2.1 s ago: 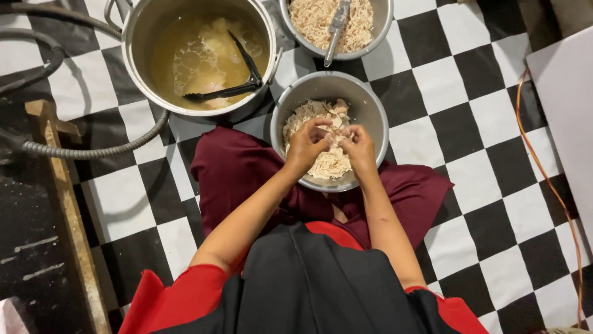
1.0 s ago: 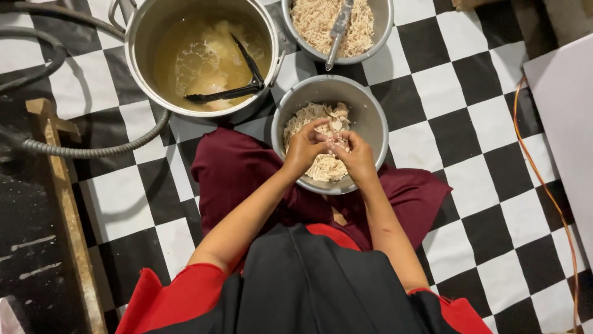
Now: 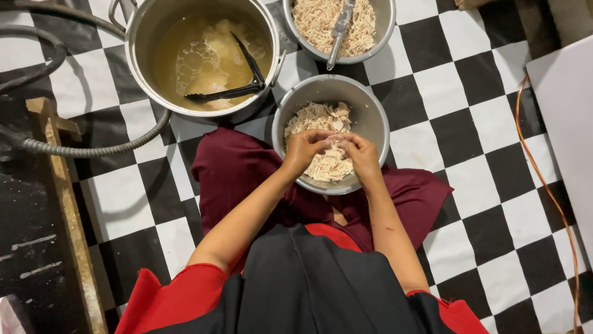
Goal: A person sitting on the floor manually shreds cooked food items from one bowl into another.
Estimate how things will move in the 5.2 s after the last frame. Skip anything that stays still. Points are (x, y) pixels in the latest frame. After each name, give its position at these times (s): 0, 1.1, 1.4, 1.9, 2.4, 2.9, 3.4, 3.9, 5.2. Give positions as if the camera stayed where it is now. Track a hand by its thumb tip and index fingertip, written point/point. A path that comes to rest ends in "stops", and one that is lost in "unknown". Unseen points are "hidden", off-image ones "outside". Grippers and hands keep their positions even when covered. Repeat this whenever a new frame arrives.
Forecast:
small piece of cooked chicken: (335, 142) (335, 141) (334, 140) (335, 136) (340, 141) (337, 139) (339, 132) (369, 145) hidden
left hand: (331, 143)/(331, 133) (327, 144)/(329, 130) (326, 144)/(326, 125) (330, 141)/(329, 115) (335, 148)/(332, 144) (333, 138)/(332, 139) (335, 139)/(336, 132) (331, 140)/(326, 144) (308, 134)/(307, 136)
right hand: (342, 144)/(339, 137) (333, 148)/(334, 139) (335, 146)/(337, 140) (331, 141)/(334, 134) (342, 150)/(339, 134) (338, 147)/(339, 135) (339, 137)/(340, 129) (359, 148)/(363, 144) (337, 141)/(337, 137)

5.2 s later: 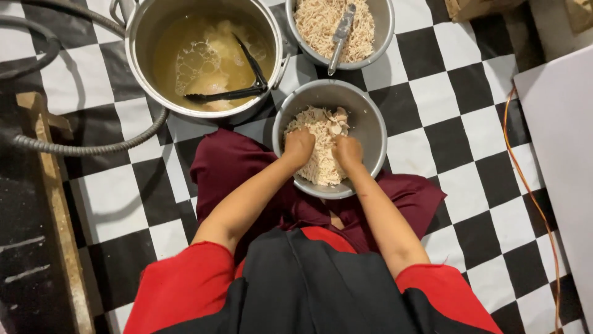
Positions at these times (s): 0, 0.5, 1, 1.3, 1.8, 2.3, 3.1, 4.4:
small piece of cooked chicken: hidden (363, 145) (341, 145) (326, 141) (325, 143) (327, 144) (342, 141) hidden
left hand: (307, 139)/(306, 141) (339, 155)/(335, 159) (331, 158)/(340, 137) (326, 149)/(329, 137) (331, 154)/(328, 135) (329, 148)/(328, 132) (334, 148)/(333, 123) (317, 150)/(312, 144)
right hand: (335, 148)/(335, 143) (358, 153)/(359, 149) (341, 157)/(347, 142) (347, 154)/(352, 144) (346, 152)/(348, 141) (340, 153)/(343, 147) (350, 147)/(349, 141) (332, 157)/(332, 153)

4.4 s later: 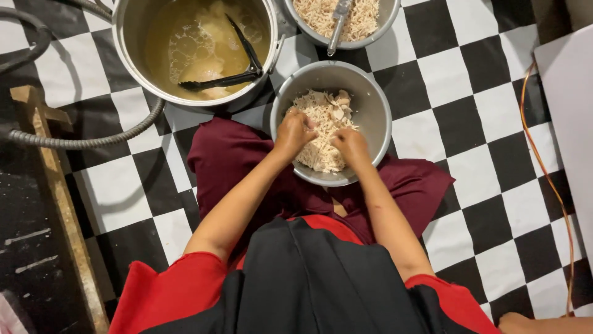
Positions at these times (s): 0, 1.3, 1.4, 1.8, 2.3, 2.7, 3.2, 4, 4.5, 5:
small piece of cooked chicken: hidden hidden hidden (322, 129) (330, 130) stops
left hand: (316, 136)/(311, 130) (306, 123)/(311, 122) (304, 122)/(313, 120) (320, 135)/(317, 111) (332, 137)/(328, 116) (324, 134)/(321, 111) (326, 133)/(324, 109) (326, 135)/(322, 102) (329, 129)/(328, 124) (329, 135)/(329, 124)
right hand: (332, 142)/(333, 138) (337, 146)/(339, 144) (331, 140)/(331, 138) (328, 135)/(328, 128) (335, 137)/(337, 130) (348, 139)/(341, 135) (345, 136)/(344, 126) (342, 136)/(339, 131) (335, 135)/(338, 131) (331, 141)/(333, 127)

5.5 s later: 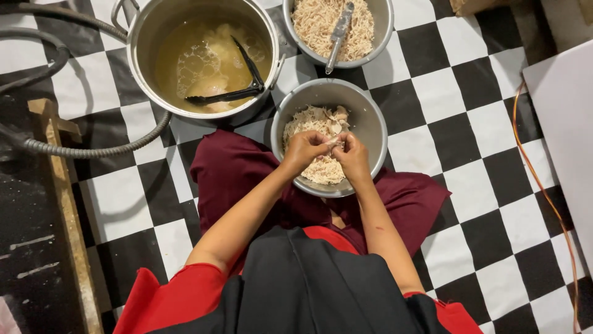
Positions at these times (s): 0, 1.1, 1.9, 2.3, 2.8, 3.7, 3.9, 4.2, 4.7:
small piece of cooked chicken: (335, 141) (337, 141) (331, 140) (335, 144) (333, 140) (332, 138) (334, 137) (339, 132) (338, 127)
left hand: (331, 148)/(329, 142) (331, 145)/(327, 135) (329, 143)/(330, 135) (334, 157)/(328, 140) (332, 144)/(330, 138) (324, 139)/(326, 134) (331, 141)/(331, 139) (336, 136)/(335, 130) (335, 132)/(334, 127)
right hand: (336, 151)/(335, 141) (346, 142)/(342, 135) (332, 150)/(336, 141) (348, 139)/(350, 135) (336, 144)/(341, 134) (338, 141)/(338, 136) (334, 144)/(336, 136) (336, 136)/(341, 129) (338, 130)/(340, 124)

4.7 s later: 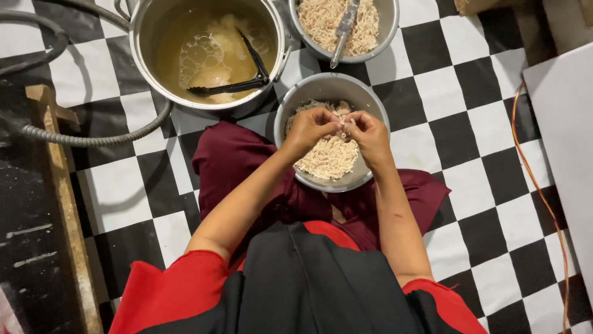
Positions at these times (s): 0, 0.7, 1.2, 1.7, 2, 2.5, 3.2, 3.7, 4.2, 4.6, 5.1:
small piece of cooked chicken: (342, 122) (345, 123) (328, 117) hidden hidden hidden hidden hidden hidden hidden hidden
left hand: (339, 127)/(338, 122) (339, 128)/(336, 122) (326, 121)/(318, 118) (300, 121)/(300, 126) (308, 121)/(308, 126) (320, 128)/(318, 127) (326, 129)/(331, 124) (329, 116)/(329, 96) (326, 134)/(326, 129) (324, 132)/(330, 120) (331, 132)/(332, 122)
right hand: (342, 125)/(343, 119) (343, 122)/(346, 113) (350, 130)/(348, 125) (335, 133)/(337, 125) (351, 146)/(341, 143) (343, 120)/(342, 117) (342, 120)/(351, 107) (307, 159)/(306, 155) (326, 139)/(330, 127) (331, 136)/(333, 128) (336, 134)/(335, 123)

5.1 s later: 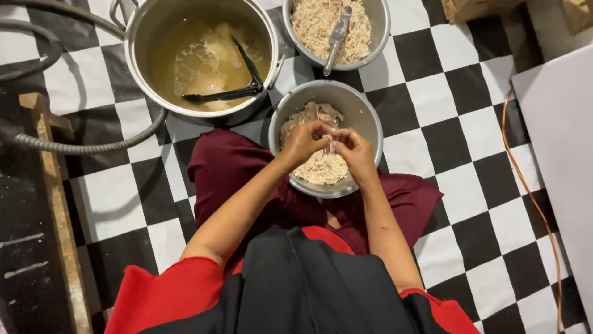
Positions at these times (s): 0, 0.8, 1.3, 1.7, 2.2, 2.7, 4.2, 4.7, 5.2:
left hand: (330, 145)/(331, 135) (327, 148)/(327, 136) (323, 145)/(324, 136) (322, 143)/(324, 136) (322, 147)/(323, 138) (322, 146)/(323, 131) (324, 146)/(327, 126) (326, 148)/(330, 134) (333, 152)/(331, 149)

